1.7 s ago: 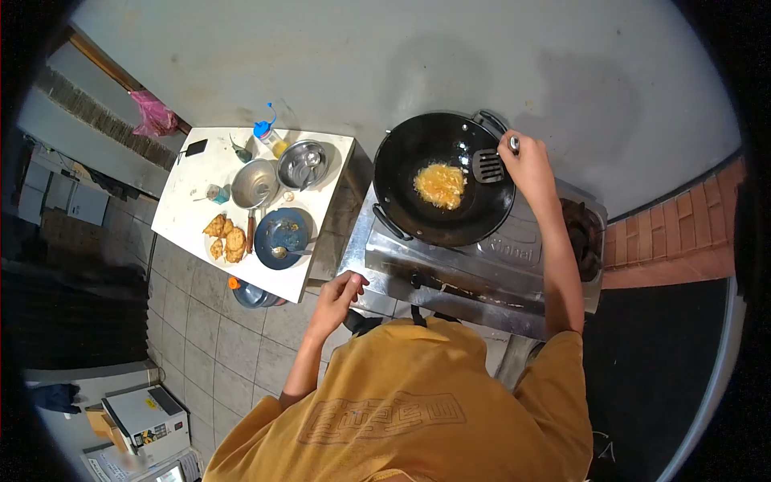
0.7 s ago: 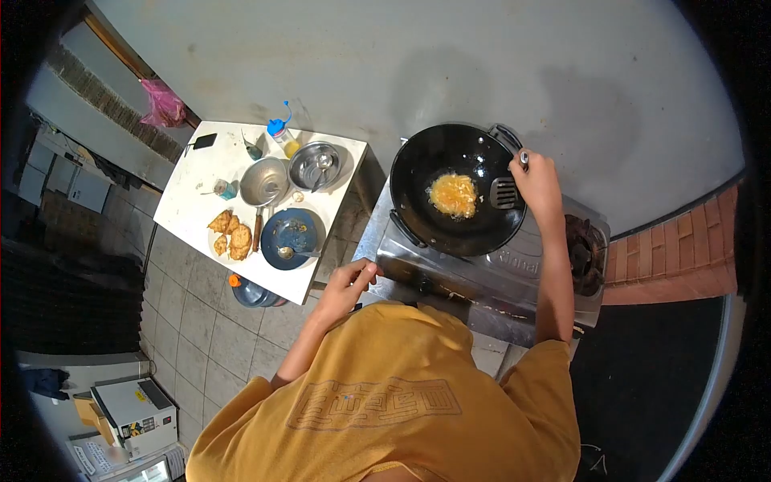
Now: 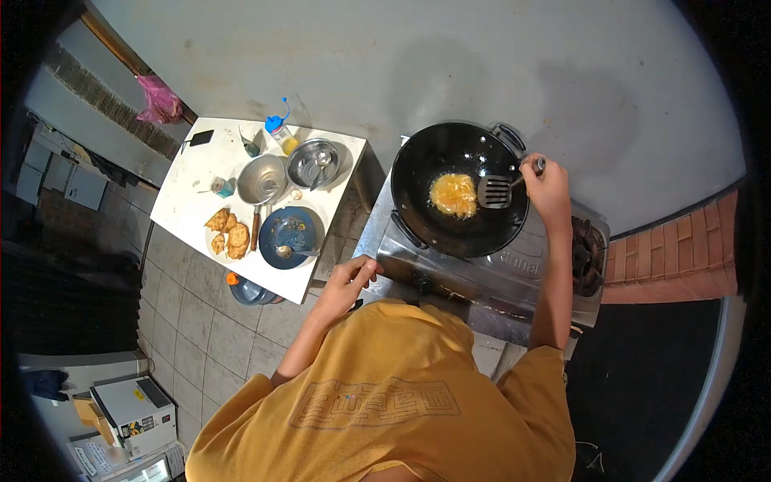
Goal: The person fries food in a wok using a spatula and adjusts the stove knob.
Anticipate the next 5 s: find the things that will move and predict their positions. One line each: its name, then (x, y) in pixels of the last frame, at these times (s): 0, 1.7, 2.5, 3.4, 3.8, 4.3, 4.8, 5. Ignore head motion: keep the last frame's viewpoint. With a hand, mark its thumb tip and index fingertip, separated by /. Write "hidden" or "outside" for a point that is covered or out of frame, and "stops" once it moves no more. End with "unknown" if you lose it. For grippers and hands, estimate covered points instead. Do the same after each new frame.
slotted metal spatula: (495, 193) (482, 194) (459, 195) (486, 185) (497, 199) (490, 213) (479, 210) (480, 217)
golden fritter: (454, 195) (454, 195) (444, 191) (448, 189) (448, 189) (448, 189) (439, 183) (450, 190)
right hand: (527, 162)/(533, 172) (520, 174)/(519, 186) (518, 185)/(512, 194) (535, 174)/(536, 185) (541, 177)/(545, 188) (528, 178)/(536, 192) (521, 194)/(527, 207) (515, 189)/(524, 203)

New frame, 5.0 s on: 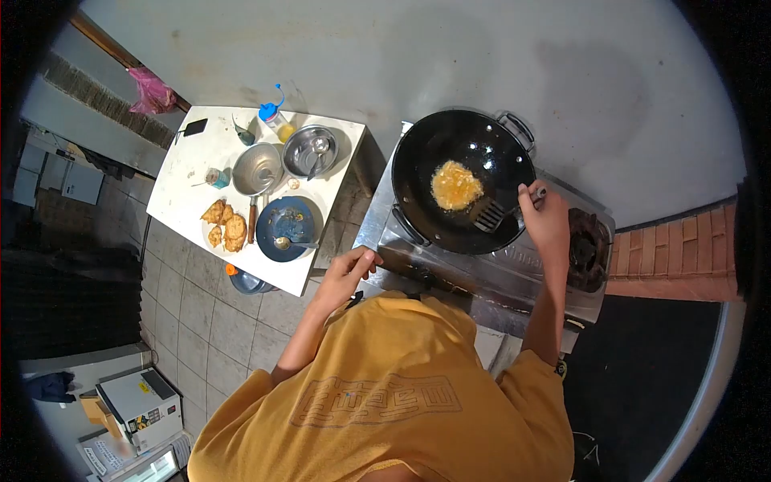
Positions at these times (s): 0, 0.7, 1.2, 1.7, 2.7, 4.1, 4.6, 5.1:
slotted metal spatula: (487, 216) (459, 196) (469, 194) (475, 191) (457, 183) (502, 197) (500, 158) (474, 168)
golden fritter: (455, 186) (442, 179) (453, 183) (450, 186) (433, 179) (462, 188) (462, 188) (456, 190)
right hand: (525, 187)/(533, 202) (509, 180)/(508, 190) (523, 162)/(519, 172) (521, 170)/(517, 179) (514, 177)/(502, 179) (536, 157)/(538, 167) (525, 124)/(525, 129) (506, 130)/(498, 133)

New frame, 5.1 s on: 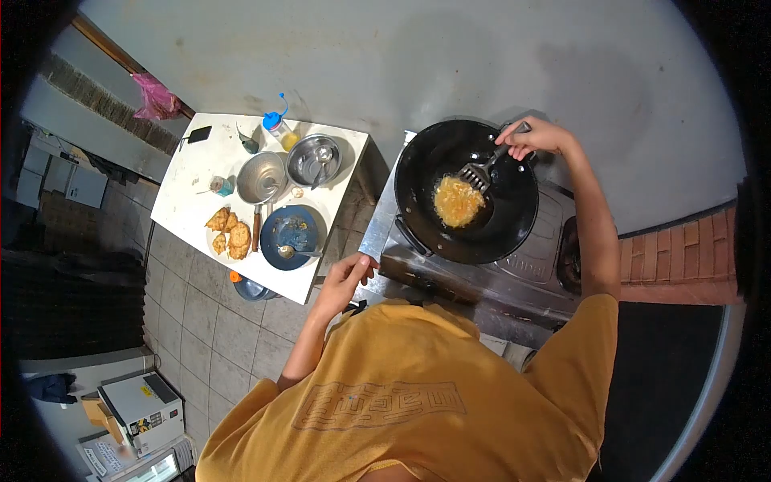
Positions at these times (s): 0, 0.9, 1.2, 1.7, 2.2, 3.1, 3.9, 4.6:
slotted metal spatula: (476, 178) (465, 191) (461, 191) (459, 215) (468, 196) (454, 194) (478, 200) (478, 222)
golden fritter: (458, 201) (441, 191) (436, 189) (437, 205) (446, 184) (434, 181) (456, 189) (463, 228)
right hand: (508, 140)/(500, 143) (516, 184)/(506, 185) (516, 186)/(505, 186) (520, 189)/(507, 197) (500, 207)/(500, 220) (491, 213)/(487, 224) (514, 225)/(510, 236) (510, 291)/(519, 282)

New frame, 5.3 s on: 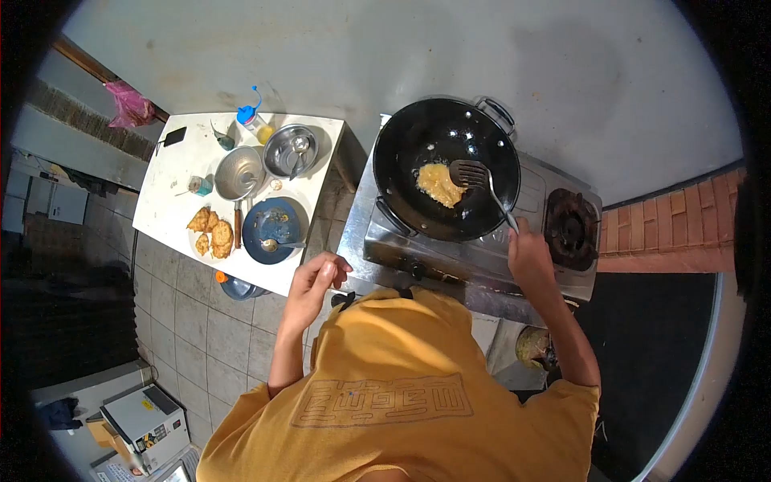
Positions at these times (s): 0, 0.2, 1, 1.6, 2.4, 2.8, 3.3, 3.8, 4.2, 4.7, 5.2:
slotted metal spatula: (469, 175) (459, 172) (457, 183) (439, 190) (438, 182) stops
left hand: (333, 262)/(348, 273) (331, 267)/(347, 277) (327, 264)/(343, 275) (321, 268)/(339, 277) (329, 265)/(345, 277) (328, 267)/(343, 279) (324, 267)/(344, 280) (324, 271)/(343, 284) (323, 276)/(344, 286) (318, 285)/(338, 293) (315, 293)/(334, 300)
right hand: (512, 232)/(517, 226) (499, 223)/(505, 221) (511, 210)/(506, 204) (493, 205)/(486, 194) (486, 209)/(482, 200) (486, 207)/(481, 200) (485, 207)/(479, 200) (485, 207)/(480, 201) (485, 208)/(480, 202) (483, 209)/(477, 202) (488, 205)/(482, 198)

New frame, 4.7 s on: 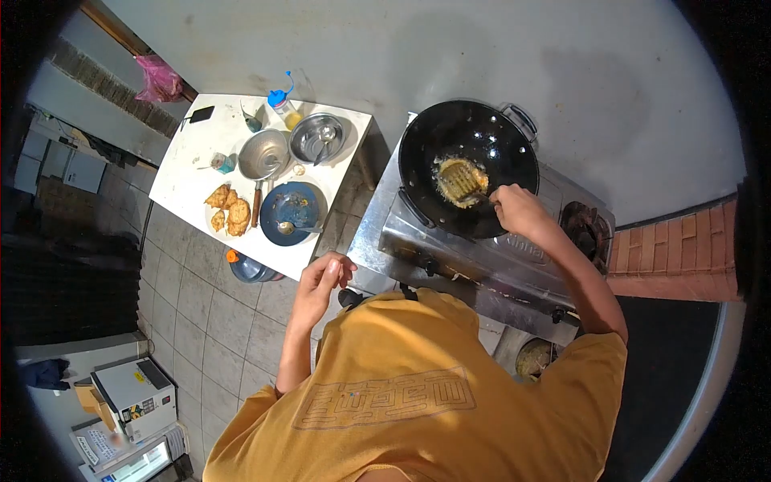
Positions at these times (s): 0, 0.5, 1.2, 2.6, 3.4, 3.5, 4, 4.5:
slotted metal spatula: (460, 180) (461, 179) (478, 154) (491, 144) (510, 151) (513, 156) (503, 129) (491, 146)
left hand: (336, 258)/(354, 271) (332, 267)/(348, 278) (313, 271)/(333, 281) (332, 252)/(350, 264) (362, 231)/(376, 247) (363, 230)/(377, 246) (369, 234)/(380, 251) (371, 239)/(384, 253)
right hand: (501, 208)/(496, 202) (507, 204)/(501, 197) (529, 200)/(522, 183) (529, 136)/(524, 135) (558, 160)/(555, 153) (557, 162)/(556, 156) (548, 152)/(547, 143) (538, 162)/(536, 154)

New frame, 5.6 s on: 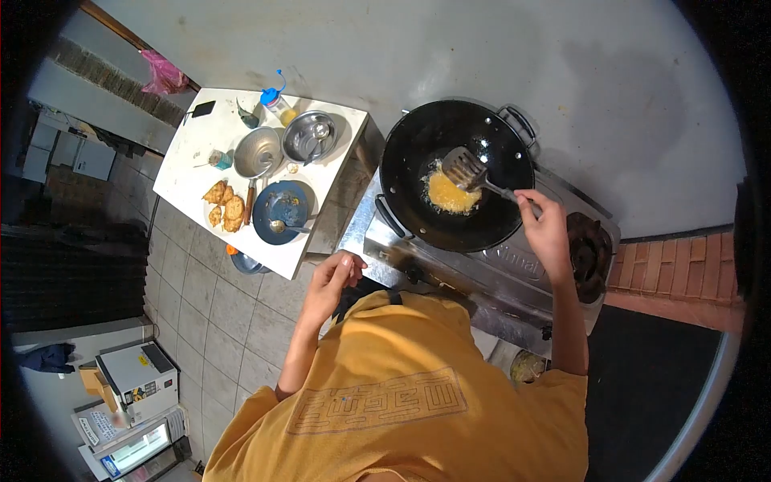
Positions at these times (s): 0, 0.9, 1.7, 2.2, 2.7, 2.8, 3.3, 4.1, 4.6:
slotted metal spatula: (464, 170) (458, 166) (452, 174) (450, 172) (447, 172) (444, 176) (445, 179) (447, 175) (477, 154)
right hand: (523, 198)/(522, 194) (507, 200)/(500, 190) (492, 219)/(490, 211) (498, 210)/(492, 201) (497, 212)/(492, 202) (493, 213)/(488, 204) (489, 218)/(486, 213) (497, 213)/(492, 202) (530, 204)/(526, 188)

